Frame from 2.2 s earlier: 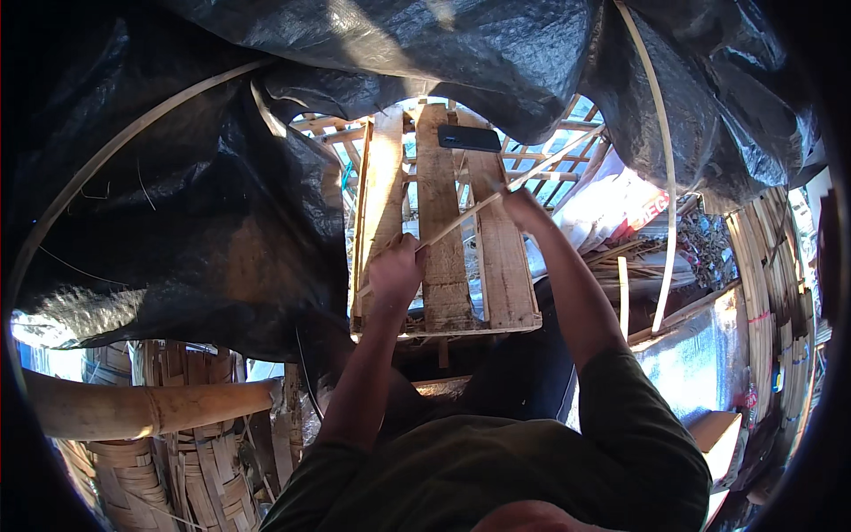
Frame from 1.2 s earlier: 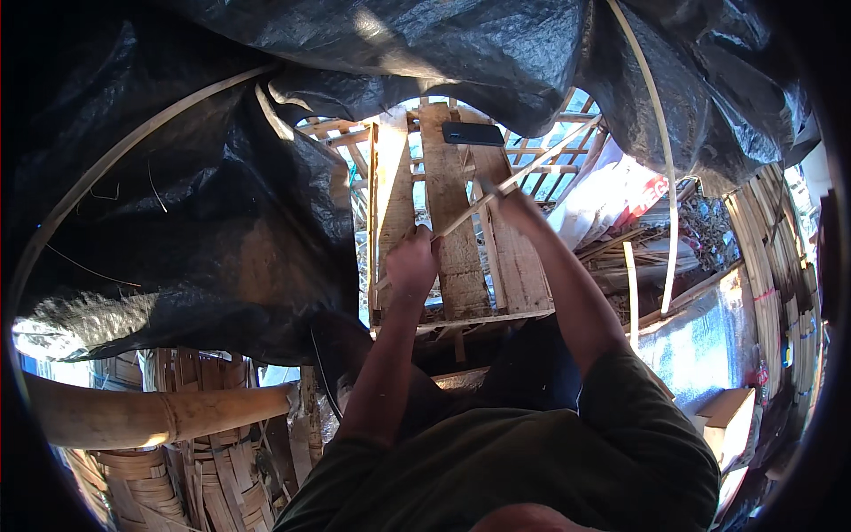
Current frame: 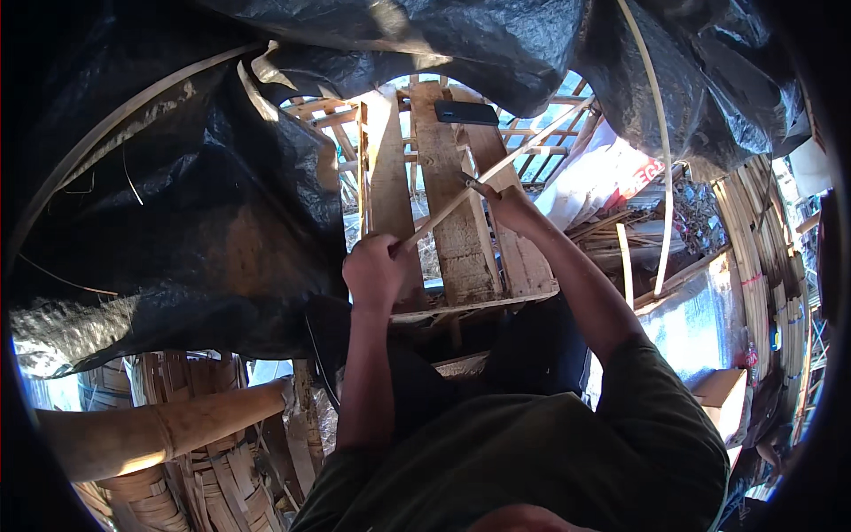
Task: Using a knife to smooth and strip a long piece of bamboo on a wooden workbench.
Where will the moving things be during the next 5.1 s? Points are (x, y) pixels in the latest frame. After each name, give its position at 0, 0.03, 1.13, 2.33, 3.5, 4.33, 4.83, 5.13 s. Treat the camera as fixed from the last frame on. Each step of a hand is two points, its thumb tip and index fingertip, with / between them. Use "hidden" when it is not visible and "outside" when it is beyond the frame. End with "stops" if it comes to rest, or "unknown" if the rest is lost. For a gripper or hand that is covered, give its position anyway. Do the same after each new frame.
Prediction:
knife with pink handle: (483, 188) (482, 189) (474, 183) (519, 170) (484, 186) (474, 204) (556, 117) (471, 174)
left hand: (411, 242)/(404, 240) (408, 246)/(401, 246) (429, 241)/(426, 236) (428, 238)/(425, 240) (424, 243)/(420, 243) (425, 243)/(419, 248) (421, 245)/(414, 248) (423, 239)/(419, 237)
right hand: (483, 184)/(501, 216) (483, 184)/(501, 216) (493, 175)/(502, 180) (500, 173)/(512, 188) (496, 180)/(503, 198) (484, 195)/(493, 214) (536, 129)/(534, 133) (465, 191)/(478, 189)

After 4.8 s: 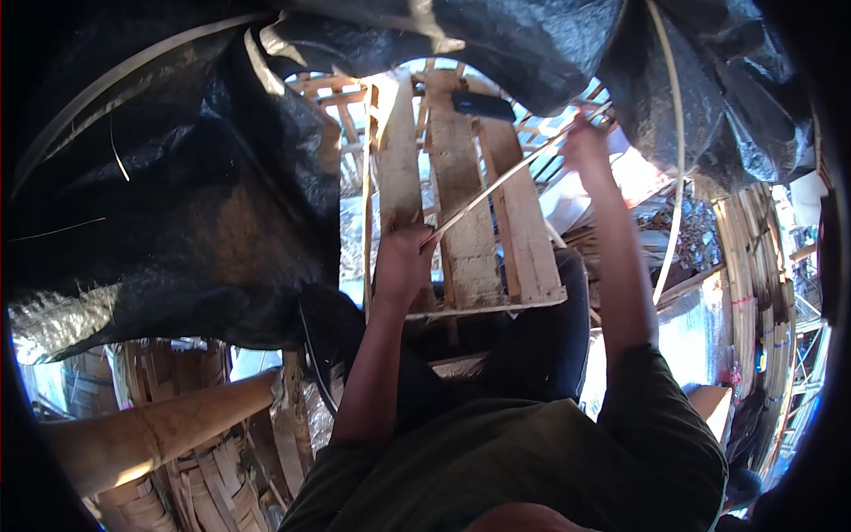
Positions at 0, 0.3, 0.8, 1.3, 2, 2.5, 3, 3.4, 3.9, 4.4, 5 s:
long thin bamboo strip: (500, 181) (489, 184) (495, 177) (520, 167) (486, 175) (476, 175) (468, 180) (470, 179) (470, 181) (462, 186) (474, 178)
knife with pink handle: (580, 120) (488, 168) (525, 142) (580, 177) (491, 157) (501, 150) (493, 158) stops
left hand: (430, 239)/(422, 241) (433, 233)/(428, 230) (426, 236)/(421, 233) (415, 242)/(410, 239) (360, 268)/(359, 261) (351, 268)/(349, 258) (426, 215)/(416, 208) (400, 216)/(392, 222) (417, 215)/(414, 209) (352, 187)/(356, 178) (456, 200)/(436, 189)
right hand: (558, 129)/(555, 133) (480, 186)/(492, 185) (531, 159)/(535, 161) (575, 190)/(575, 191) (509, 157)/(508, 149) (516, 155)/(512, 149) (499, 162)/(498, 157) stops

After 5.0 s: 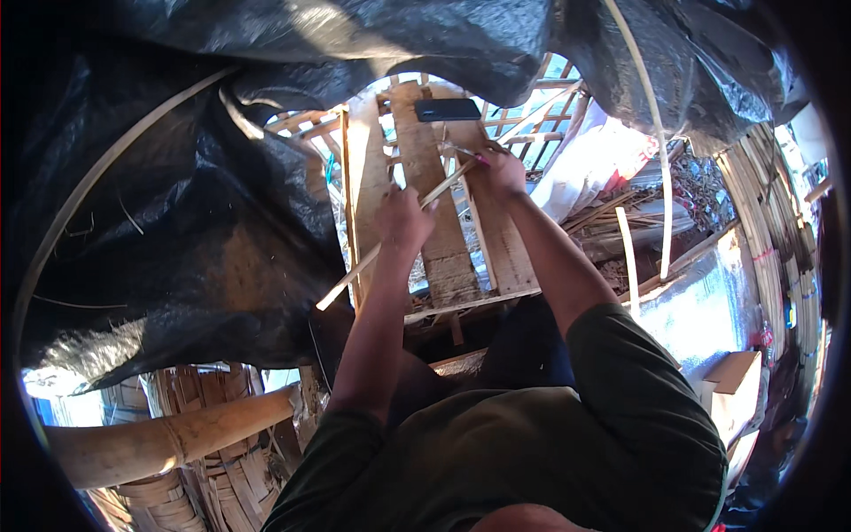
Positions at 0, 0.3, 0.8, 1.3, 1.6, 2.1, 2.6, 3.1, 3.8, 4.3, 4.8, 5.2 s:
long thin bamboo strip: (449, 181) (452, 176) (453, 200) (450, 190) (445, 194) (446, 193) (454, 190) (460, 190) (462, 187) (462, 188) (471, 184) (457, 188)
knife with pink handle: (471, 154) (468, 151) (504, 185) (531, 114) (516, 159) (524, 151) (496, 161) (522, 149) (512, 152) (505, 155) (512, 160) (502, 155)
left hand: (432, 205)/(413, 197) (423, 206)/(415, 207) (379, 246)/(372, 243) (389, 234)/(387, 225) (389, 229)/(386, 223) (392, 230)/(388, 226) (430, 210)/(419, 202) (431, 211)/(417, 213) (435, 207)/(420, 210) (429, 211)/(416, 214) (440, 207)/(426, 207) (430, 210)/(415, 208)
right hand: (479, 158)/(477, 156) (479, 157)/(475, 149) (509, 196)/(508, 205) (535, 144)/(528, 146) (526, 170)/(522, 173) (521, 164)/(525, 166) (496, 162)/(496, 158) (530, 150)/(531, 169) (519, 152)/(521, 168) (519, 159)/(520, 174) (521, 158)/(528, 163) (511, 152)/(515, 175)

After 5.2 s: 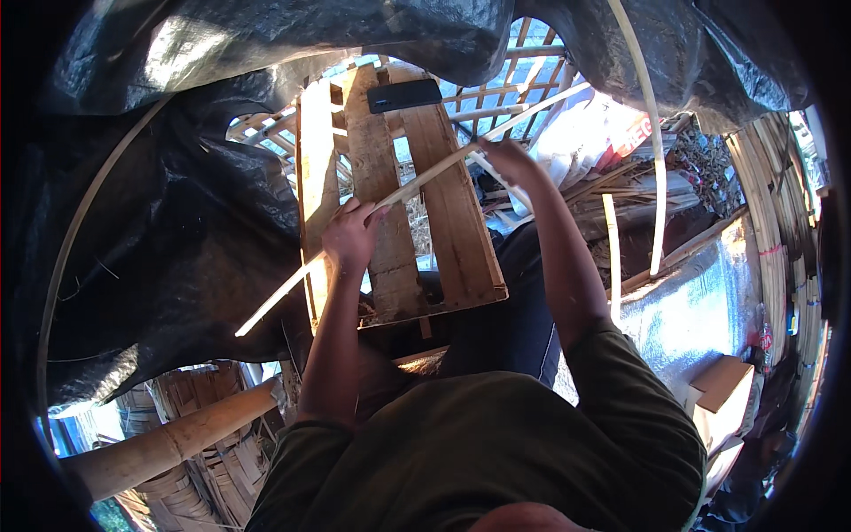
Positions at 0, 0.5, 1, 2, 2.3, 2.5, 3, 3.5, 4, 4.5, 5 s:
long thin bamboo strip: (415, 185) (392, 196) (396, 196) (393, 196) (390, 199) (380, 205) (408, 174) (431, 163) (415, 179) (409, 177) (408, 183)
knife with pink handle: (473, 140) (453, 153) (492, 140) (490, 43) (471, 128) (502, 156) (508, 162) (479, 104) (446, 118) (453, 134) (457, 134)
left hand: (385, 211)/(371, 209) (383, 207)/(372, 209) (395, 203)/(385, 207) (397, 201)/(388, 199) (381, 203)/(376, 203) (366, 220)/(362, 221) (412, 178)/(409, 180) (420, 171)/(428, 164) (359, 258)/(352, 256) (361, 243)/(354, 250) (367, 241)/(360, 247)
right hand: (483, 137)/(489, 160) (464, 154)/(476, 164) (481, 141)/(497, 161) (471, 67)/(472, 88) (475, 147)/(481, 158) (498, 169)/(500, 185) (505, 179)/(502, 196) (454, 127)/(474, 128) (457, 128)/(463, 133) (453, 136)/(469, 153) (448, 141)/(467, 161)

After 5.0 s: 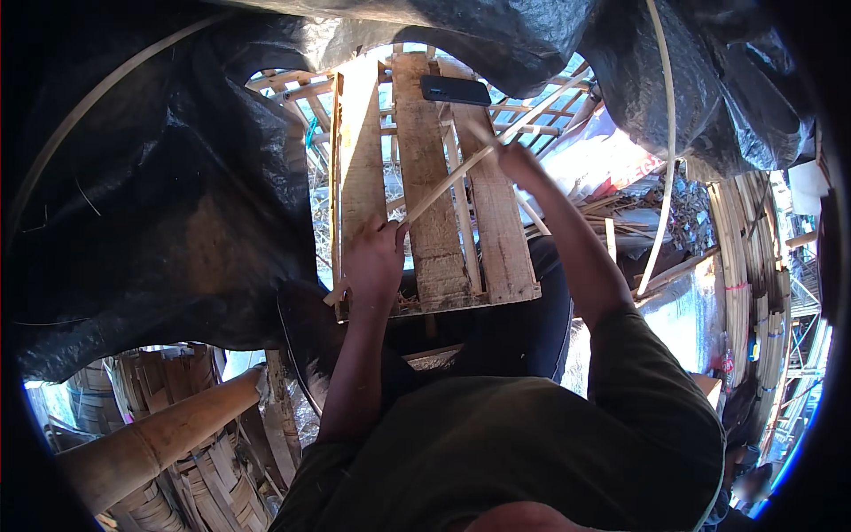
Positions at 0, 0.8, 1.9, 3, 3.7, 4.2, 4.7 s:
long thin bamboo strip: (455, 176) (445, 178) (447, 180) (440, 185) (452, 180) (444, 182) (442, 185)
knife with pink handle: (489, 140) (464, 165) (470, 155) (447, 172) (443, 177) (483, 149) (484, 145)
right hand: (481, 144)/(492, 167) (469, 159)/(483, 181) (460, 161)/(482, 186) (455, 171)/(477, 195) (450, 173)/(467, 196) (463, 176)/(469, 193) (473, 168)/(476, 189)

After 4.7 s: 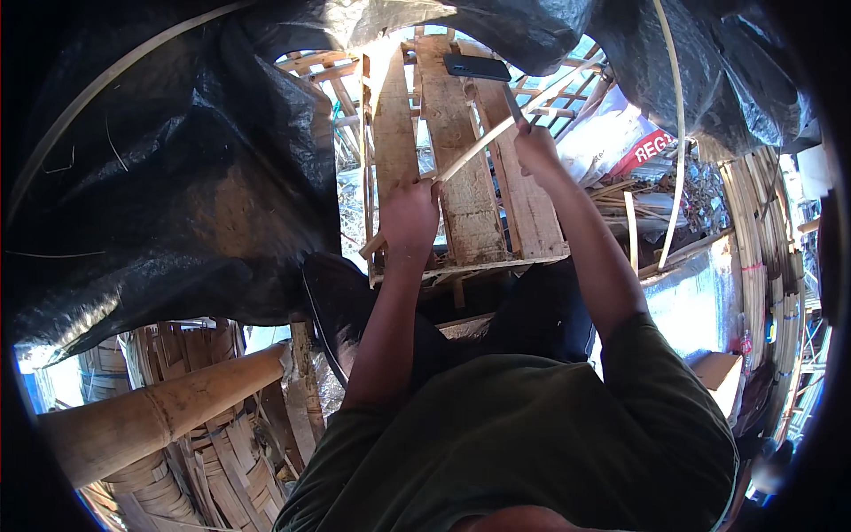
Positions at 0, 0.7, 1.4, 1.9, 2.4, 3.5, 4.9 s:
long thin bamboo strip: (479, 146) (481, 147) (482, 145) (480, 144) (488, 146) stops
knife with pink handle: (516, 113) (484, 144) (485, 142) (478, 124) (429, 163) (508, 122) (510, 126)
left hand: (445, 181)/(434, 186) (442, 185)/(431, 188) (443, 184)/(431, 188) (440, 184)/(428, 187) (392, 229)/(387, 230) (441, 205)/(435, 199) (447, 209)/(443, 210)
right hand: (506, 134)/(510, 155) (492, 141)/(499, 162) (491, 137)/(496, 160) (469, 147)/(483, 155) (444, 170)/(444, 164) (524, 134)/(522, 135) (507, 141)/(517, 164)

